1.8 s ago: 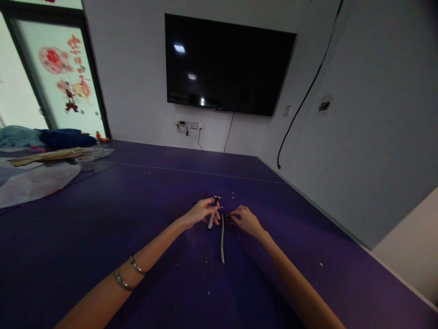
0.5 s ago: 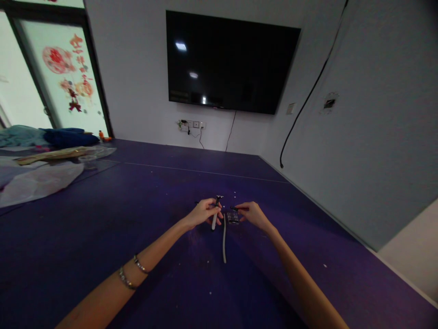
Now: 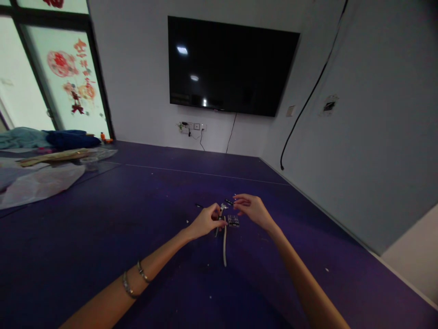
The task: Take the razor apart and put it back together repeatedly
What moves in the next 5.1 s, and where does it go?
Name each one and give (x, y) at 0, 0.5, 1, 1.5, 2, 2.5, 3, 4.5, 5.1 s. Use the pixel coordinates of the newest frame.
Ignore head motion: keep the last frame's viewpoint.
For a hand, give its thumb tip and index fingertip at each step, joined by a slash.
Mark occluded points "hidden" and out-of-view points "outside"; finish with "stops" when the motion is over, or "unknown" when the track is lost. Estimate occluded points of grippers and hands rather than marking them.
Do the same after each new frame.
black and silver razor handle: (220, 221) (220, 222) (220, 222) (220, 222) (220, 224) (216, 215) (214, 206) (216, 234) (217, 235)
black razor cartridge: (229, 203) (226, 203) (225, 204) (224, 204) (224, 204) (222, 197) (215, 189) (215, 218) (216, 218)
left hand: (228, 225)/(221, 216) (229, 224)/(220, 217) (229, 224)/(220, 217) (229, 224)/(223, 220) (229, 221)/(222, 222) (225, 211)/(217, 210) (219, 197)/(221, 197) (197, 198)/(199, 199) (195, 205)/(197, 203)
right hand: (235, 206)/(232, 199) (232, 205)/(229, 200) (230, 207)/(227, 202) (231, 206)/(231, 207) (231, 206)/(236, 208) (234, 199)/(233, 199) (216, 216)/(216, 217) (217, 234)/(220, 242) (236, 223)/(242, 234)

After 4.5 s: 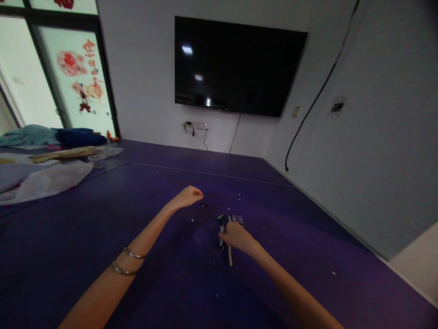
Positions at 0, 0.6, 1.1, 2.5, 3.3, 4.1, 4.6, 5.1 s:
black razor cartridge: (203, 206) (202, 204) (203, 205) (239, 212) hidden hidden hidden hidden
left hand: (203, 198)/(205, 199) (199, 205)/(202, 202) (203, 205)/(204, 207) (236, 222)/(238, 210) (237, 227)/(238, 219) (236, 227)/(237, 222) (229, 212)/(227, 211) (227, 239)/(218, 238)
right hand: (222, 234)/(226, 242) (242, 223)/(247, 234) (243, 224)/(248, 235) (247, 212)/(244, 212) (244, 218)/(240, 219) (243, 220)/(239, 221) (252, 215)/(247, 214) (248, 221)/(243, 221)

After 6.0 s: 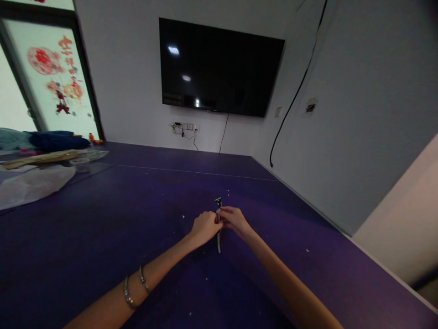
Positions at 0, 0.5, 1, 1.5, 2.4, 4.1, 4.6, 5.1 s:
black and silver razor handle: (218, 214) (263, 218) (277, 228) (277, 228) hidden (277, 228) stops
long curved beige razor handle: (218, 237) (219, 231) (219, 230) (219, 230) (246, 217) (288, 232) stops
bunch of razor cartridges: (227, 215) (227, 215) (227, 215) (227, 215) (227, 215) (228, 213) (252, 224) (279, 216)
black razor cartridge: (218, 199) (257, 201) (267, 215) (267, 214) hidden (267, 215) stops
left hand: (220, 222)/(217, 226) (223, 230)/(218, 233) (222, 234)/(216, 235) (219, 233)/(216, 236) (246, 225)/(239, 226) (227, 218)/(228, 206) (249, 231)/(252, 211) (239, 224)/(235, 205)
right hand: (218, 211)/(218, 210) (260, 214)/(260, 217) (276, 226)/(275, 228) (275, 225)/(275, 227) (245, 209)/(245, 208) (281, 216)/(281, 218) (256, 237)/(249, 216) (282, 224)/(276, 211)

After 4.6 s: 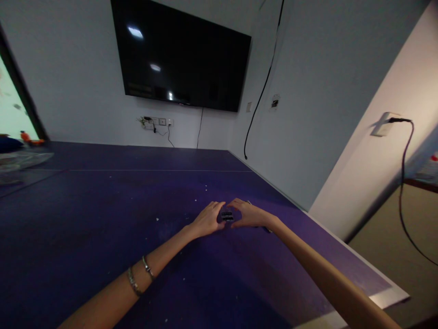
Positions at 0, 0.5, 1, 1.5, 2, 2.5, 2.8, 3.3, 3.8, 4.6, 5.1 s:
bunch of razor cartridges: (227, 217) (252, 205) (265, 212) stops
left hand: (226, 223)/(227, 204) (217, 218)/(212, 200) (207, 220)/(205, 208) unknown
right hand: (232, 228)/(225, 210) (255, 211)/(250, 200) (270, 218)/(262, 208) (271, 217)/(261, 206) (236, 202)/(232, 198) (209, 214)/(209, 209) (210, 215)/(209, 209) (211, 215)/(209, 209) (211, 215)/(210, 208) (210, 215)/(209, 209) (250, 209)/(247, 206)

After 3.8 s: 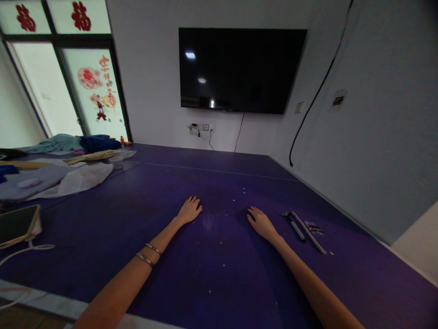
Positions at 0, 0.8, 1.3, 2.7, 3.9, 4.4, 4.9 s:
black and silver razor handle: (296, 228) (296, 228) (296, 227) (267, 211) (222, 212) stops
long curved beige razor handle: (309, 233) (309, 233) (309, 233) (309, 233) (304, 226) (308, 233) (280, 225)
black razor cartridge: (286, 214) (286, 214) (286, 214) (261, 199) (222, 200) stops
left hand: (202, 207)/(200, 200) (201, 206)/(201, 201) (201, 206)/(201, 201) (263, 211)/(259, 220) (224, 208)/(221, 210) (226, 211)/(219, 214) (226, 210)/(221, 214)
right hand: (248, 215)/(247, 209) (248, 215)/(246, 210) (295, 219)/(291, 215) (273, 218)/(270, 222) (306, 230)/(304, 233) (307, 231)/(313, 239) (279, 223)/(283, 232)

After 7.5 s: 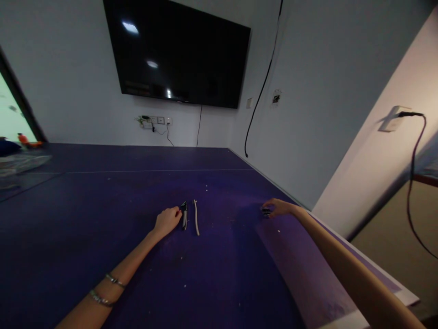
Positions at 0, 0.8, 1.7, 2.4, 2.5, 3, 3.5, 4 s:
bunch of razor cartridges: (267, 212) (212, 209) (207, 211) stops
left hand: (181, 211)/(178, 216) (180, 213)/(179, 217) (180, 214)/(179, 217) (165, 205)/(165, 210) (162, 205)/(162, 209) (151, 207)/(147, 204) stops
right hand: (271, 214)/(264, 208) (214, 214)/(210, 206) (207, 216)/(204, 207) (219, 204)/(217, 205) (219, 204)/(217, 206) (224, 208)/(221, 204) stops

